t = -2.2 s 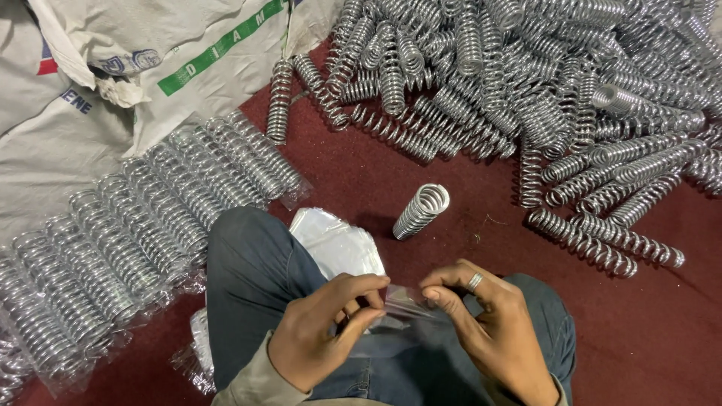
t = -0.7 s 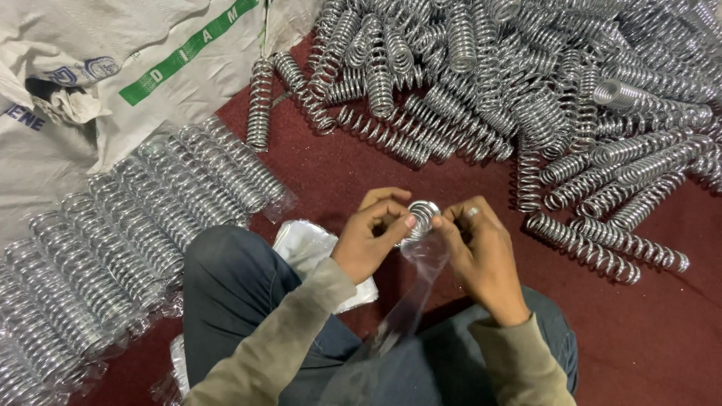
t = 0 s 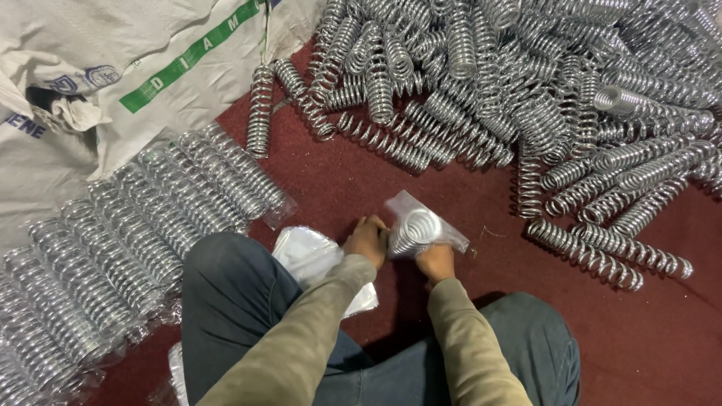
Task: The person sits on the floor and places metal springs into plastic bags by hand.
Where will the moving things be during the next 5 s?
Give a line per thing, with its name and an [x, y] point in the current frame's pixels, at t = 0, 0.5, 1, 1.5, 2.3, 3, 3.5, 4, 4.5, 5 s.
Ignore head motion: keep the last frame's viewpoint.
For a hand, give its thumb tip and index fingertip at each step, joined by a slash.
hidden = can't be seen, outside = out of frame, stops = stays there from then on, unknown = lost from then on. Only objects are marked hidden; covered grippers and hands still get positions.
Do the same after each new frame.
metal coil spring: [413, 233] [413, 201] [403, 295] [409, 319] [315, 209] [210, 166] [211, 181] stops
clear plastic bag: [422, 228] [416, 195] [404, 291] [409, 317] [315, 209] [210, 166] [211, 181] stops
metal coil spring: [259, 111] [259, 111] [259, 111] [259, 111] [259, 111] [259, 111] [262, 85] [415, 260] [399, 280] [403, 327]
clear plastic bag: [322, 266] [322, 266] [322, 266] [322, 266] [322, 266] [322, 266] [322, 266] [322, 266] [328, 275] [329, 288]
left hand: [385, 231]/[384, 229] [414, 258]/[395, 235] [432, 290]/[436, 273] [438, 337]/[450, 332] [341, 211]/[302, 187] [256, 178]/[231, 150] [276, 138]/[246, 106] [349, 244]/[363, 239] [316, 257]/[309, 250] [333, 249]/[321, 239]
right hand: [417, 240]/[419, 236] [391, 284]/[412, 241] [411, 299]/[401, 295] [437, 328]/[435, 291] [362, 299]/[375, 240] [423, 297]/[439, 259] [421, 318]/[428, 289] [396, 225]/[422, 196] [378, 259]/[396, 238] [385, 305]/[421, 268]

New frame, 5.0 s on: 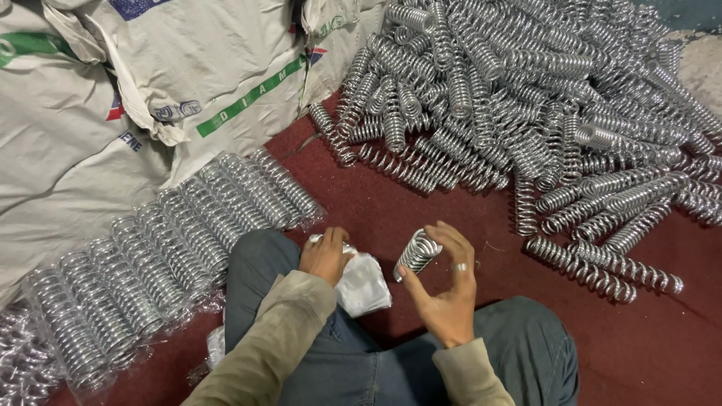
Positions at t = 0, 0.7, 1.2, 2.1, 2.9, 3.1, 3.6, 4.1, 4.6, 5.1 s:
metal coil spring: [417, 254] [414, 251] [414, 251] [414, 251] [414, 273] [412, 272] [412, 234] [390, 291] [410, 317] [285, 167]
clear plastic bag: [354, 277] [381, 308] [407, 295] [400, 303] [413, 268] [414, 272] [414, 228] [389, 289] [409, 316] [285, 167]
left hand: [355, 254]/[345, 245] [401, 270]/[399, 271] [415, 286]/[366, 314] [401, 256]/[405, 266] [387, 270]/[382, 277] [387, 278]/[389, 266] [405, 287]/[398, 261] [424, 311]/[422, 283] [434, 350]/[424, 315] [308, 220]/[320, 187]
right hand: [403, 267]/[430, 235] [398, 290]/[412, 263] [454, 296]/[456, 292] [434, 273]/[429, 274] [417, 291]/[422, 286] [414, 287]/[422, 275] [394, 301]/[407, 275] [401, 297]/[404, 296] [424, 325]/[426, 287] [449, 368]/[451, 354]

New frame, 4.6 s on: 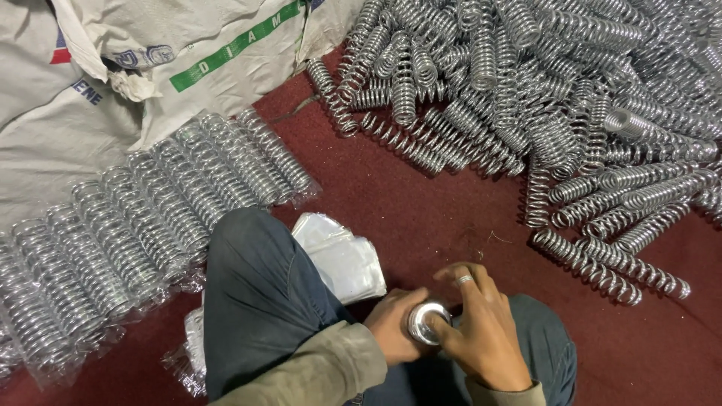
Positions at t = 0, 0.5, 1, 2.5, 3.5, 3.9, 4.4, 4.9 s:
metal coil spring: [428, 321] [285, 128] [260, 144] [279, 138] stops
clear plastic bag: [428, 321] [284, 128] [258, 143] [279, 138] stops
metal coil spring: [403, 143] [403, 143] [403, 143] [454, 230] [436, 237] stops
clear plastic bag: [402, 306] [402, 306] [402, 306] [352, 279] [318, 286] [382, 305] [419, 329] [395, 303]
left hand: [441, 346]/[433, 307] [309, 189]/[324, 153] [292, 202]/[288, 171] [353, 263]/[359, 271] [342, 289]/[338, 290] [361, 336]/[334, 348] [431, 312]/[428, 304] [397, 251]/[398, 271]
right hand: [434, 320]/[440, 278] [455, 363]/[458, 348] [412, 226]/[418, 201] [416, 251]/[439, 237] [359, 298]/[365, 269] [457, 288]/[448, 294] [435, 298]/[445, 304] [434, 287]/[428, 292]

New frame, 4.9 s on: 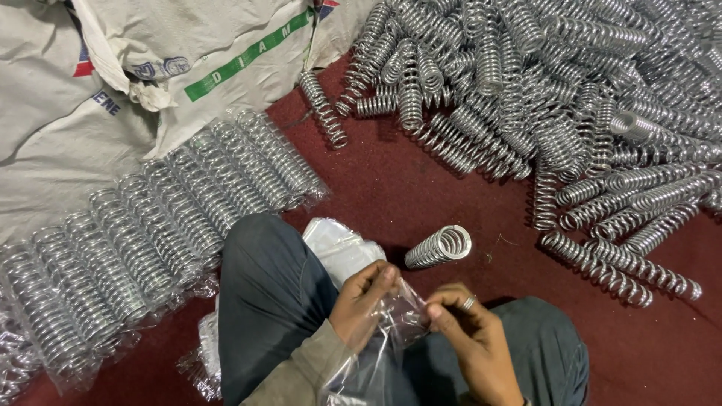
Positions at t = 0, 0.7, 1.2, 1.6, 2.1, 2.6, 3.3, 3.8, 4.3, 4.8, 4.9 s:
metal coil spring: [438, 247] [438, 247] [432, 257] [430, 266] [419, 269] [417, 308] [335, 149] [285, 138] [287, 151] stops
clear plastic bag: [384, 338] [423, 309] [455, 246] [439, 261] [419, 267] [415, 309] [334, 149] [285, 138] [287, 151] stops
metal coil spring: [323, 109] [323, 109] [323, 109] [323, 109] [323, 109] [323, 109] [323, 109] [323, 109] [304, 103] [433, 264] [442, 275]
left hand: [394, 267]/[395, 288] [428, 232]/[429, 237] [403, 246]/[399, 251] [417, 280]/[420, 247] [426, 318]/[409, 264] [463, 319]/[454, 322] [345, 185]/[366, 173] [308, 183]/[310, 150] [325, 157]/[315, 132] [366, 242]/[353, 240] [346, 268]/[327, 247]
right hand: [432, 305]/[426, 310] [459, 237]/[451, 242] [425, 264]/[430, 257] [422, 276]/[428, 263] [432, 291]/[426, 273] [449, 320]/[461, 291] [450, 351]/[463, 330] [414, 367]/[420, 352] [412, 364]/[408, 348] [407, 266]/[424, 249] [410, 269]/[423, 263]

